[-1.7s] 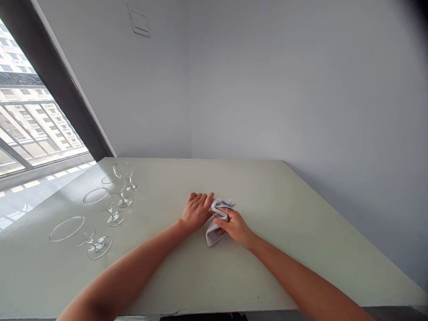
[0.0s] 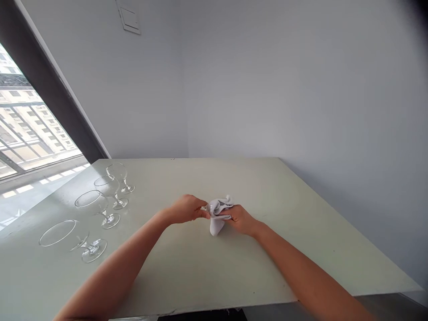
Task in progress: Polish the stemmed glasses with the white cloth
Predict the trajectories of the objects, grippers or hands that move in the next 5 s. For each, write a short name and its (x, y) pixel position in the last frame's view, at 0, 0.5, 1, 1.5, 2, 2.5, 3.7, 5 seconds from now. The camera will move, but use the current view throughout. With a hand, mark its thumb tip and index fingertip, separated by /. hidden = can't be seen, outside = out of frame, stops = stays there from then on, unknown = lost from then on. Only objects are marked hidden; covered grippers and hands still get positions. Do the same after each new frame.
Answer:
white cloth: (219, 214) (232, 192) (226, 195) (212, 209) (214, 225) (218, 228) (218, 228) (211, 225)
small clear stemmed glass: (212, 210) (209, 198) (220, 199) (209, 187) (187, 173) (233, 191) (277, 169) (277, 169)
small clear stemmed glass: (121, 177) (121, 177) (121, 177) (121, 177) (121, 177) (121, 177) (121, 177) (150, 172)
left hand: (210, 213)/(200, 217) (206, 204)/(203, 210) (216, 205)/(215, 201) (209, 194)/(212, 198) (190, 179)/(194, 182) (220, 206)/(219, 194) (202, 194)/(205, 197) (158, 174)/(154, 173)
right hand: (221, 217)/(213, 220) (235, 204)/(224, 199) (239, 186)/(226, 192) (211, 225)/(201, 209) (217, 219)/(211, 209) (219, 201)/(217, 201) (221, 207)/(216, 201) (211, 226)/(210, 225)

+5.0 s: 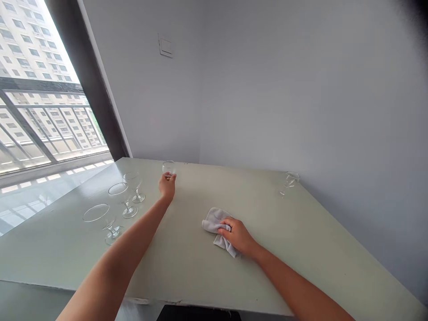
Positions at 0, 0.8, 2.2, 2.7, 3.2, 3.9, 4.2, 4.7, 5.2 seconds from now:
white cloth: (220, 229) (223, 220) (222, 225) (215, 228) (241, 190) (220, 203) (220, 214) (214, 221) (212, 212)
small clear stemmed glass: (169, 173) (211, 198) (216, 212) (213, 214) (208, 204) (216, 203) (221, 201) (210, 203) (202, 195)
left hand: (175, 176)/(171, 174) (206, 203)/(206, 190) (212, 214)/(211, 218) (211, 218)/(206, 220) (205, 208)/(205, 214) (213, 207)/(212, 203) (215, 212)/(213, 210) (214, 205)/(210, 194) (205, 196)/(201, 190)
right hand: (221, 229)/(219, 228) (223, 205)/(219, 199) (222, 218)/(221, 217) (220, 230)/(215, 225) (238, 202)/(230, 195) (225, 203)/(219, 201) (220, 209)/(216, 207) (216, 214)/(213, 218) (209, 228)/(202, 223)

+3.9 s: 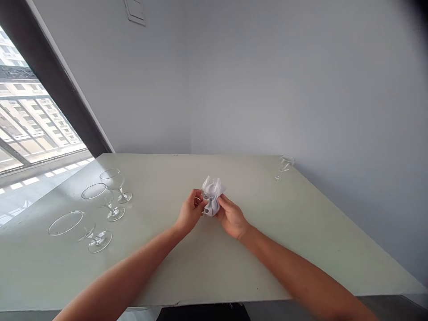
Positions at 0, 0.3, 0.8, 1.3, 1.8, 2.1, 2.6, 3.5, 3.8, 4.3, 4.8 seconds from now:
white cloth: (213, 195) (213, 208) (207, 215) (205, 206) (207, 216) (196, 235) (196, 235) (196, 235) (196, 235) (196, 235) (189, 234)
small clear stemmed glass: (208, 197) (213, 195) (201, 198) (190, 191) (179, 182) (182, 183) (241, 176) (267, 167) stops
medium clear stemmed glass: (117, 184) (117, 184) (117, 184) (117, 184) (117, 184) (117, 184) (117, 184) (117, 184) (117, 184) (117, 190) (154, 187)
left hand: (206, 200)/(205, 195) (208, 205)/(206, 203) (207, 199)/(202, 187) (196, 190)/(191, 183) (182, 181)/(181, 178) (188, 187)/(173, 173) (208, 206)/(205, 191) (185, 191)/(181, 183) (152, 184)/(139, 184) (136, 188)/(114, 192) unknown
right hand: (219, 195)/(212, 193) (213, 203)/(208, 200) (209, 208)/(206, 212) (203, 224)/(195, 219) (213, 202)/(201, 212) (210, 206)/(207, 198) (236, 181)/(235, 179) (262, 179)/(270, 174) (261, 185)/(268, 179) (261, 185)/(264, 178) (189, 247)/(189, 237)

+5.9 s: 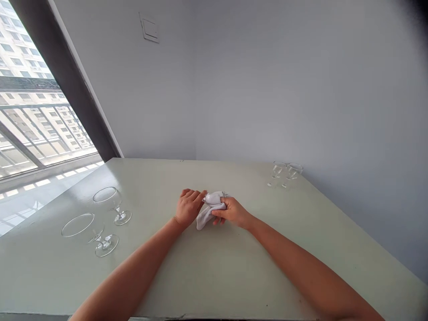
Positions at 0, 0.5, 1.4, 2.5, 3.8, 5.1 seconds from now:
white cloth: (211, 208) (221, 210) (235, 209) (220, 200) (207, 225) (210, 219)
medium clear stemmed glass: (209, 199) (216, 199) (223, 206) (217, 210) (199, 207) (186, 198)
left hand: (202, 198)/(207, 192) (212, 204)/(211, 201) (219, 205)/(220, 210) (210, 217)/(211, 219) (207, 208)/(205, 198) (193, 196)/(194, 196)
right hand: (213, 210)/(208, 204) (223, 211)/(220, 208) (241, 213)/(235, 211) (219, 197)/(220, 207) (211, 206)/(208, 214) (211, 208)/(208, 203)

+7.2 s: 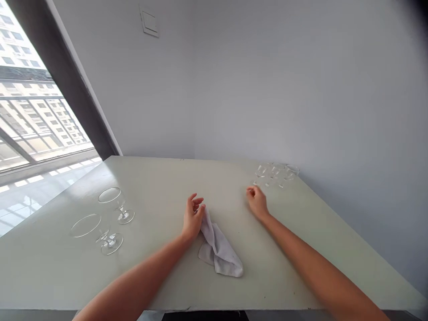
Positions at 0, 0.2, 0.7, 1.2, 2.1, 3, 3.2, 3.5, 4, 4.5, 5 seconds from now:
white cloth: (219, 249) (215, 250) (215, 251) (217, 248) (211, 198) (218, 216) (223, 215) (210, 211) (217, 202) (219, 209) (221, 206)
large clear stemmed glass: (117, 204) (117, 204) (115, 206) (113, 205) (204, 197) (210, 208) (211, 213) (206, 198) (209, 195) (212, 202) (211, 211)
left hand: (203, 205)/(198, 195) (189, 200)/(184, 193) (136, 207)/(128, 211) (132, 204)/(113, 204) (195, 200)/(198, 199) (206, 213)/(208, 211) (210, 214)/(212, 218) (202, 203)/(200, 204) (202, 204)/(203, 196) (209, 211)/(209, 205) (211, 219)/(206, 221)
right hand: (246, 191)/(246, 191) (205, 232)/(208, 227) (206, 230)/(209, 232) (207, 225)/(213, 227) (208, 206)/(203, 193) (220, 220)/(217, 216) (228, 219)/(224, 218) (213, 203)/(208, 200) (215, 202)/(212, 199) (220, 213)/(216, 209) (231, 216)/(218, 219)

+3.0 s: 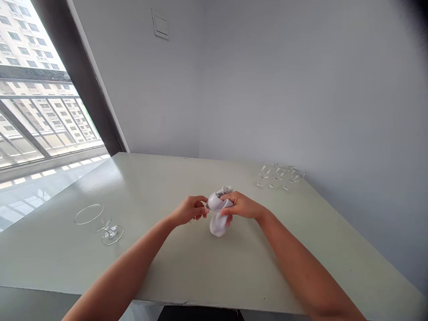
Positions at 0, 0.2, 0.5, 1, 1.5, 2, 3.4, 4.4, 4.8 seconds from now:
white cloth: (219, 211) (224, 210) (211, 207) (218, 198) (220, 205) (222, 203) (213, 192) (213, 205) (208, 214)
large clear stemmed glass: (212, 204) (213, 209) (208, 195) (212, 192) (214, 199) (213, 207) (209, 196) (211, 190) (204, 205)
left hand: (208, 210)/(210, 208) (211, 211)/(214, 215) (204, 201)/(202, 201) (204, 201)/(206, 193) (211, 208)/(211, 202) (213, 216)/(208, 218) (211, 207)/(203, 189) (200, 197)/(195, 186) (209, 202)/(214, 199)
right hand: (221, 216)/(218, 213) (229, 215)/(226, 214) (215, 199)/(210, 197) (217, 199)/(215, 196) (221, 210)/(218, 207) (232, 214)/(220, 216) (226, 184)/(217, 189) (214, 196)/(210, 199) (208, 209)/(205, 213)

